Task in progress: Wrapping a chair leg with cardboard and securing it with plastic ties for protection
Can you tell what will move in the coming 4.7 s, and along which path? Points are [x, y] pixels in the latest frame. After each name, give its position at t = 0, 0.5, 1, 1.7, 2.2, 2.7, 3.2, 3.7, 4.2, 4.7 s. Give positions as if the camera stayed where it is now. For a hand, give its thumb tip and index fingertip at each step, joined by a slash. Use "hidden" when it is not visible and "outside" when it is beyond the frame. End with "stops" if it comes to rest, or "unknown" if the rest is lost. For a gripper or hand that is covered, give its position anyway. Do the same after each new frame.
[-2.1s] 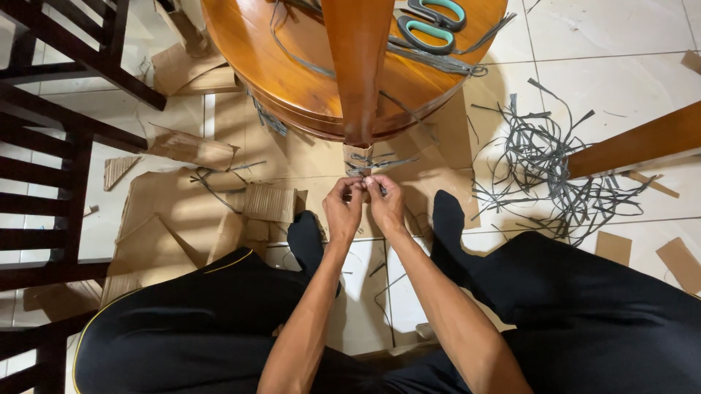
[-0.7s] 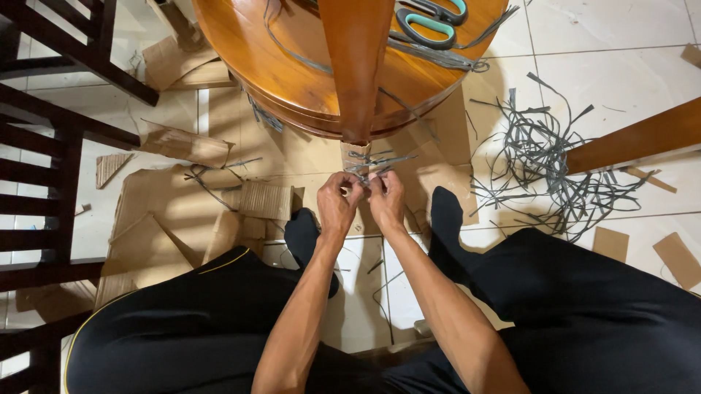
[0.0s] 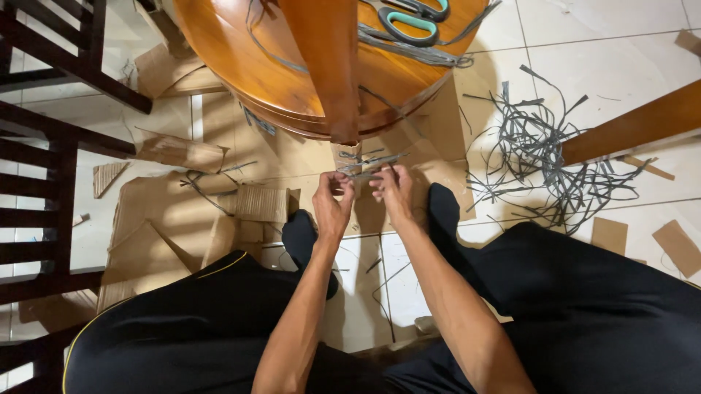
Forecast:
gray plastic tie: hidden hidden [493, 193] [526, 194] [585, 171] [592, 160] [403, 217] [377, 179] [335, 173] [337, 177]
left hand: [351, 182]/[343, 178] [366, 209]/[360, 203] [397, 218]/[396, 211] [405, 223]/[403, 214] [397, 220]/[395, 211] [397, 216]/[395, 207] [359, 201]/[351, 190] [348, 184]/[330, 165] [337, 180]/[335, 168] [327, 177]/[332, 177]
right hand: [385, 167]/[385, 169] [444, 189]/[445, 186] [487, 198]/[496, 188] [526, 195]/[531, 192] [603, 161]/[601, 158] [604, 153]/[594, 154] [396, 218]/[393, 218] [377, 177]/[378, 176] [339, 183]/[355, 184] [348, 184]/[357, 177]

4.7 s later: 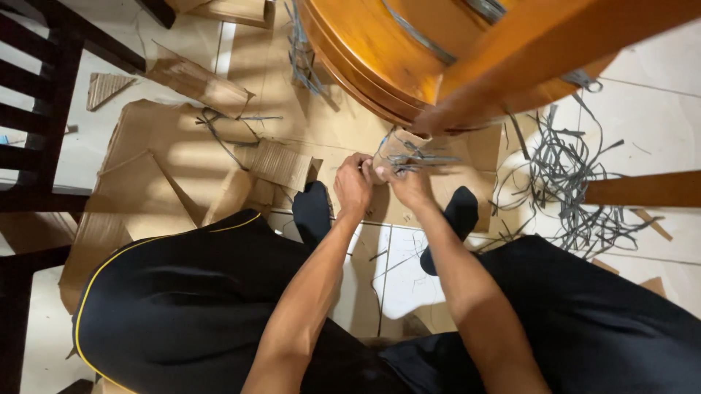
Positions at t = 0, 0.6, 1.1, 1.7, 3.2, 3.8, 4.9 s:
gray plastic tie: [375, 163] [381, 179] [385, 181] [386, 182] [387, 176] stops
left hand: [366, 162]/[371, 163] [376, 177]/[376, 177] [385, 179]/[385, 179] [386, 178]/[384, 179] [388, 178]/[386, 185] [393, 180]/[390, 186] [387, 177]/[386, 184]
right hand: [384, 173]/[393, 168] [390, 187]/[385, 185] [383, 193]/[373, 195] [394, 184]/[390, 184] [393, 184]/[390, 179] [393, 178]/[392, 182] [390, 178]/[389, 181]

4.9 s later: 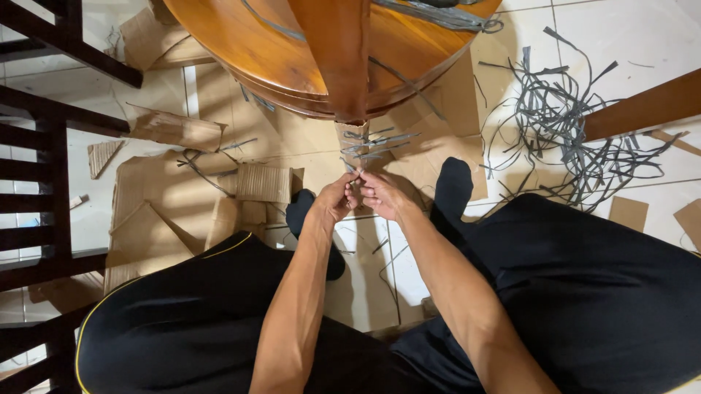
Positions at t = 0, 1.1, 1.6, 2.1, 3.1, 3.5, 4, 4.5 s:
gray plastic tie: [356, 170] [358, 172] [358, 169] [361, 172] [367, 164] [368, 161] [365, 159] [359, 165]
right hand: [358, 172]/[359, 175] [360, 175]/[363, 178] [363, 172]/[362, 169] [377, 162]/[375, 165] [384, 159]/[381, 160] [396, 155]/[393, 155] [373, 163]/[375, 161] [362, 174]/[359, 175]

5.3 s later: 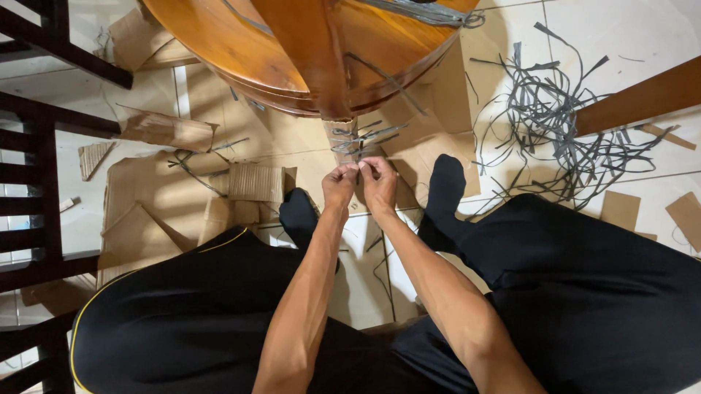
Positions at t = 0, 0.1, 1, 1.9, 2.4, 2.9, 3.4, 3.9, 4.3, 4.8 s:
gray plastic tie: [356, 161] [355, 162] [353, 161] [356, 160] [359, 160] [353, 147] hidden hidden hidden hidden
gray plastic tie: hidden hidden hidden hidden hidden hidden hidden [475, 165] [486, 155] [368, 189]
left hand: [355, 167]/[356, 166] [356, 168]/[357, 170] [347, 166]/[355, 168] [352, 166]/[352, 168] [345, 165]/[348, 168] [352, 192]/[348, 195] [346, 198]/[340, 200] [355, 212]/[352, 210] [373, 195]/[374, 196] [364, 176]/[373, 178]
right hand: [361, 165]/[360, 161] [358, 165]/[358, 161] [358, 167]/[356, 164] [359, 163]/[359, 166] [374, 156]/[370, 157] [383, 197]/[381, 196] [454, 154]/[458, 147] [465, 173]/[473, 162] [468, 156]/[465, 147] [374, 215]/[373, 210]

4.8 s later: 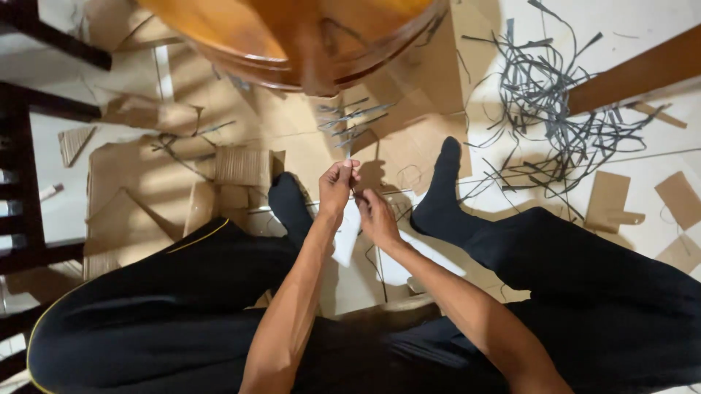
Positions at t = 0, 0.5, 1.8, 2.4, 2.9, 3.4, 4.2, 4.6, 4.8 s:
gray plastic tie: [353, 175] [362, 168] [337, 152] [330, 151] [340, 162] [354, 161] stops
left hand: [348, 162]/[358, 164] [356, 187]/[363, 189] [301, 168]/[304, 162] [310, 164]/[314, 152] [329, 160]/[335, 159] [331, 162]/[334, 162] [348, 163]/[348, 160] stops
right hand: [359, 202]/[358, 197] [358, 182]/[351, 178] [369, 140]/[371, 137] [359, 136]/[354, 139] [356, 163]/[350, 164] [376, 172]/[370, 172] [347, 180]/[346, 175] [358, 165]/[355, 159] [355, 163]/[349, 157]

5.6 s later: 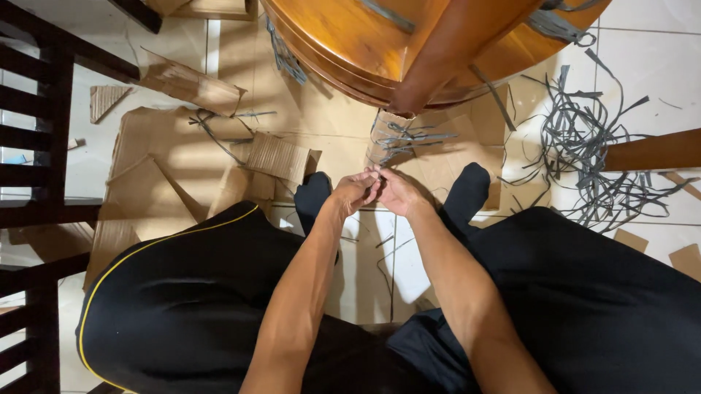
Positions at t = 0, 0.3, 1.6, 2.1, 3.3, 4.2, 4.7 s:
right hand: [374, 161]/[372, 168] [375, 166]/[377, 172] [390, 179]/[390, 177] [386, 169]/[386, 168] [389, 171]/[392, 170] [399, 163]/[399, 159] [385, 170]/[385, 170]

